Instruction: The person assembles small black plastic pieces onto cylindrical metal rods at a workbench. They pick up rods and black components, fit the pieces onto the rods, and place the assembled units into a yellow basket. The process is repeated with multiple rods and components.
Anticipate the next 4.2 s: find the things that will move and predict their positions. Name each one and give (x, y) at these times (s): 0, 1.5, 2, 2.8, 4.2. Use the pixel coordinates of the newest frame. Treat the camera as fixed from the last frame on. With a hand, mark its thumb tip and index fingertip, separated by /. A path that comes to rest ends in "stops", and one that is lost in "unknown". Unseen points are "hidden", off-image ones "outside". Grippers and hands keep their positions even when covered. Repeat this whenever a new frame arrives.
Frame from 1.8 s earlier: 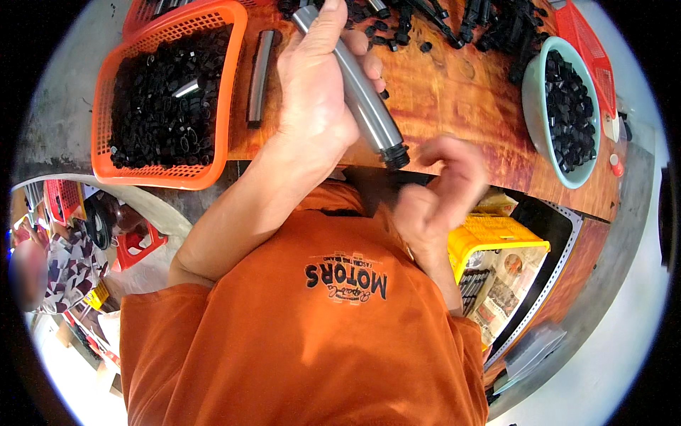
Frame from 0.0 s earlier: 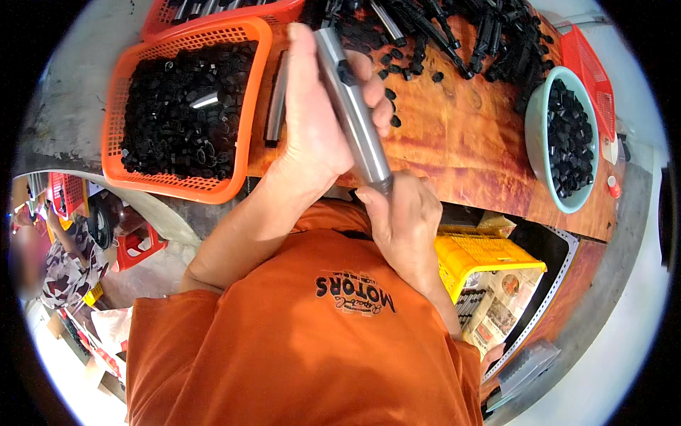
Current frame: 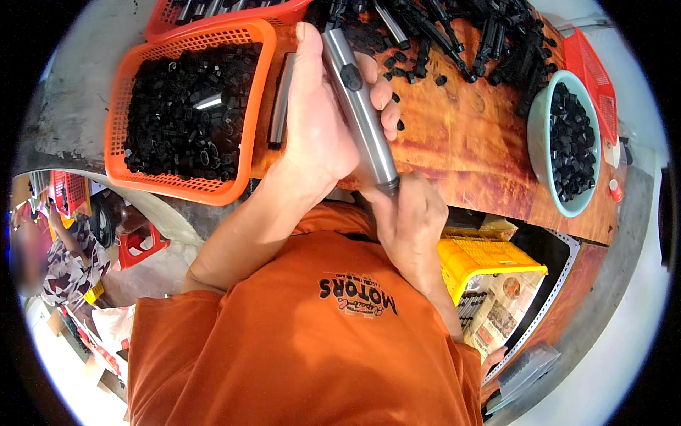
steel tube with black insert: (361, 109) (340, 107) (331, 107) (363, 104) (366, 105)
left hand: (285, 32)/(363, 77) (250, 48)/(335, 80) (245, 51)/(330, 78) (340, 32)/(352, 49) (372, 62)/(362, 62)
right hand: (358, 193)/(391, 190) (358, 184)/(383, 184) (350, 184)/(377, 186) (376, 178)/(395, 166) (374, 176)/(400, 177)

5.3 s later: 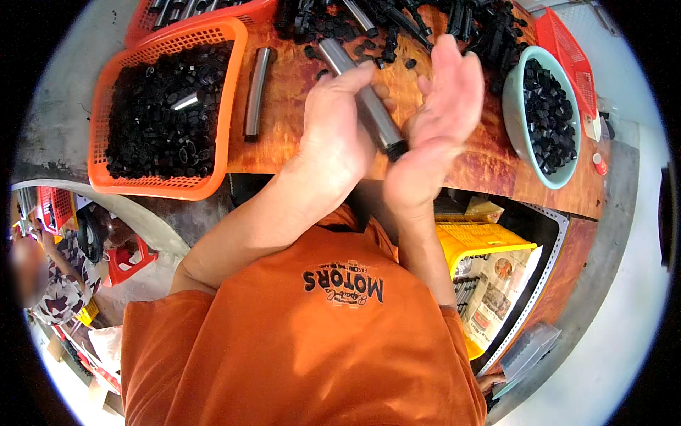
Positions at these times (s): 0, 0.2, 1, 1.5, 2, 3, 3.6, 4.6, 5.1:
steel tube with black insert: (362, 98) (362, 98) (344, 120) (298, 147) (308, 148) (327, 156) (331, 154) (334, 154) (338, 161)
black oval plastic button: (371, 110) (371, 110) (371, 110) (371, 110) (362, 111) (336, 116) (347, 129) (348, 134) (354, 140)
left hand: (362, 67)/(366, 74) (360, 59)/(361, 65) (316, 47)/(370, 81) (281, 91)/(310, 110) (293, 91)/(325, 113) (319, 102)/(339, 109) (317, 102)/(340, 109) (316, 103)/(342, 112) (327, 105)/(357, 116)
right hand: (453, 143)/(470, 55) (491, 148)/(464, 94) (326, 211)/(362, 158) (387, 117)/(395, 109) (360, 120)/(364, 106) (343, 127)/(345, 114) (350, 140)/(354, 130) (353, 149)/(353, 130) (360, 157)/(362, 131)

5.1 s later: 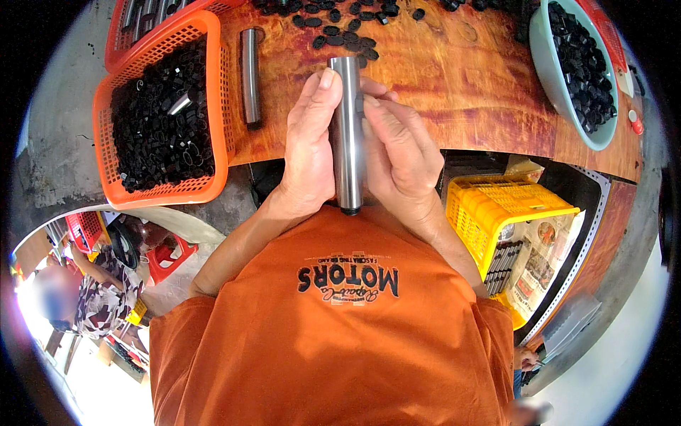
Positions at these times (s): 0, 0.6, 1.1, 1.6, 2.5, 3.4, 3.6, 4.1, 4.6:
steel tube with black insert: (347, 134) (346, 133) (358, 139) (369, 134) (360, 136) (394, 140) (409, 139) (447, 159) (451, 147)
black oval plastic button: (361, 108) (361, 113) (374, 112) (385, 111) (376, 105) (408, 115) (422, 118) hidden hidden
left hand: (321, 74)/(361, 80) (325, 72)/(354, 75) (346, 77)/(367, 86) (351, 71)/(377, 81) (348, 71)/(366, 83) (393, 79)/(400, 92) (412, 85)/(416, 93) (454, 118)/(437, 127) (455, 116)/(436, 126)
right hand: (373, 125)/(368, 96) (369, 132)/(368, 102) (377, 126)/(379, 106) (392, 128)/(394, 111) (382, 122)/(382, 104) (379, 172)/(417, 113) (390, 176)/(433, 116) (447, 179)/(448, 141) (459, 166)/(452, 139)

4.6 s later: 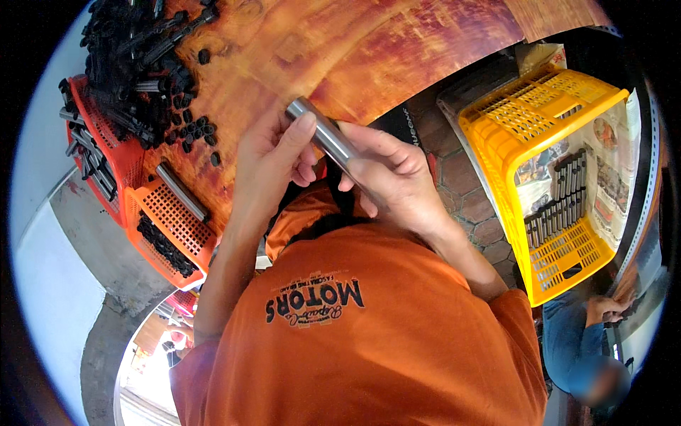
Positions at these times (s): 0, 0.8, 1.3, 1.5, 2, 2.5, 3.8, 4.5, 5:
steel tube with black insert: (335, 144) (331, 143) (335, 147) (338, 143) (334, 141) (341, 149) (324, 153) (314, 150) (322, 155)
left hand: (306, 113)/(311, 129) (306, 114)/(297, 133) (318, 54)/(284, 14) (315, 53)/(288, 12) (318, 57)/(297, 12) (339, 64)/(318, 18) (323, 68)/(302, 19) (321, 56)/(300, 8) (325, 58)/(323, 13)
right hand: (352, 163)/(338, 128) (334, 165)/(339, 173) (335, 159)/(347, 173) (334, 159)/(348, 174) (334, 163)/(344, 173) (339, 169)/(355, 180) (315, 169)/(334, 175) (312, 164)/(335, 171) (316, 163)/(329, 180)

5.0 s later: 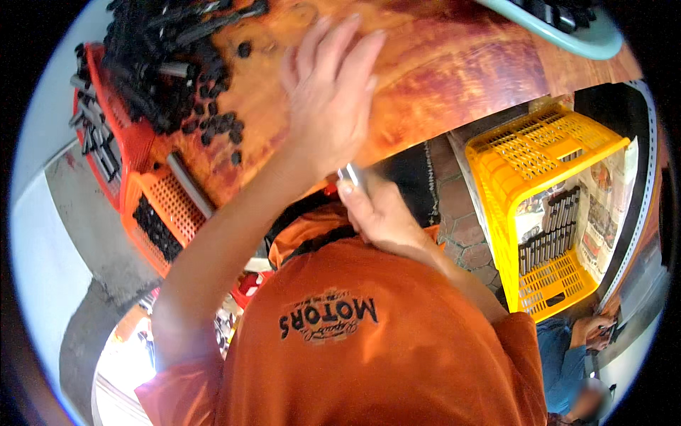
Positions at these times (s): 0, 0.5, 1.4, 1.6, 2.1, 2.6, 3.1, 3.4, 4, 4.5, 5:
steel tube with black insert: (347, 170) (334, 141) (230, 212) (231, 210) (227, 216) (234, 218) (250, 210) (251, 211) (253, 214) (260, 209) (257, 210)
black oval plastic button: hidden hidden hidden hidden hidden (210, 191) (235, 187) (239, 186) (248, 188) (259, 180) (260, 176)
left hand: (370, 79)/(379, 35) (285, 54)/(251, 25) (203, 188)/(223, 171) (201, 188)/(224, 171) (193, 193)/(220, 176) (194, 175)/(230, 181) (212, 167)/(238, 156) (208, 173)/(233, 153) (213, 179)/(231, 150) (225, 174)/(246, 144) (228, 181)/(230, 143)
right hand: (343, 178)/(348, 195) (323, 166)/(352, 156) (219, 118)/(218, 108) (218, 111)/(213, 101) (203, 124)/(200, 117) (226, 185)/(198, 185) (248, 193)/(230, 180) (253, 195)/(238, 182) (263, 195)/(247, 186) (268, 192)/(262, 176) (265, 189)/(264, 173)

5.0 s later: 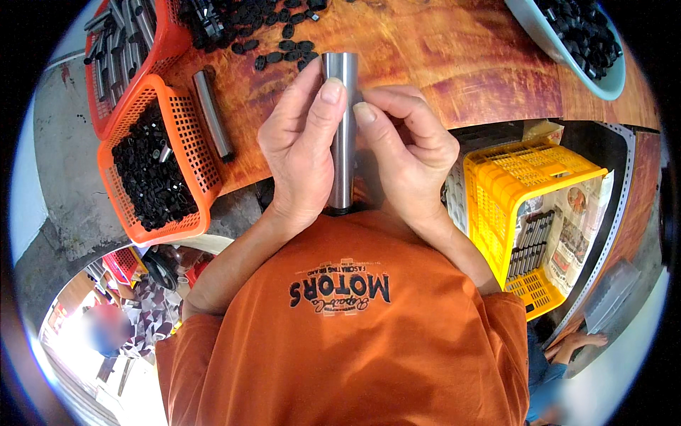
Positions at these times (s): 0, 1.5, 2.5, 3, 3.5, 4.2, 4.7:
steel tube with black insert: (340, 133) (332, 140) (327, 141) (365, 139) (415, 135) (433, 132) (432, 130)
black oval plastic button: (356, 99) (349, 108) (340, 108) (380, 110) hidden hidden hidden
left hand: (334, 85)/(331, 57) (326, 88)/(327, 64) (317, 87)/(319, 63) (370, 93)/(370, 72) (421, 119)/(401, 80) (429, 99)/(413, 79) (435, 100)/(421, 78)
right hand: (355, 115)/(364, 97) (353, 146)/(355, 110) (343, 148)/(345, 109) (358, 165)/(384, 104) (416, 156)/(421, 119) (435, 157)/(429, 115) (431, 154)/(430, 117)

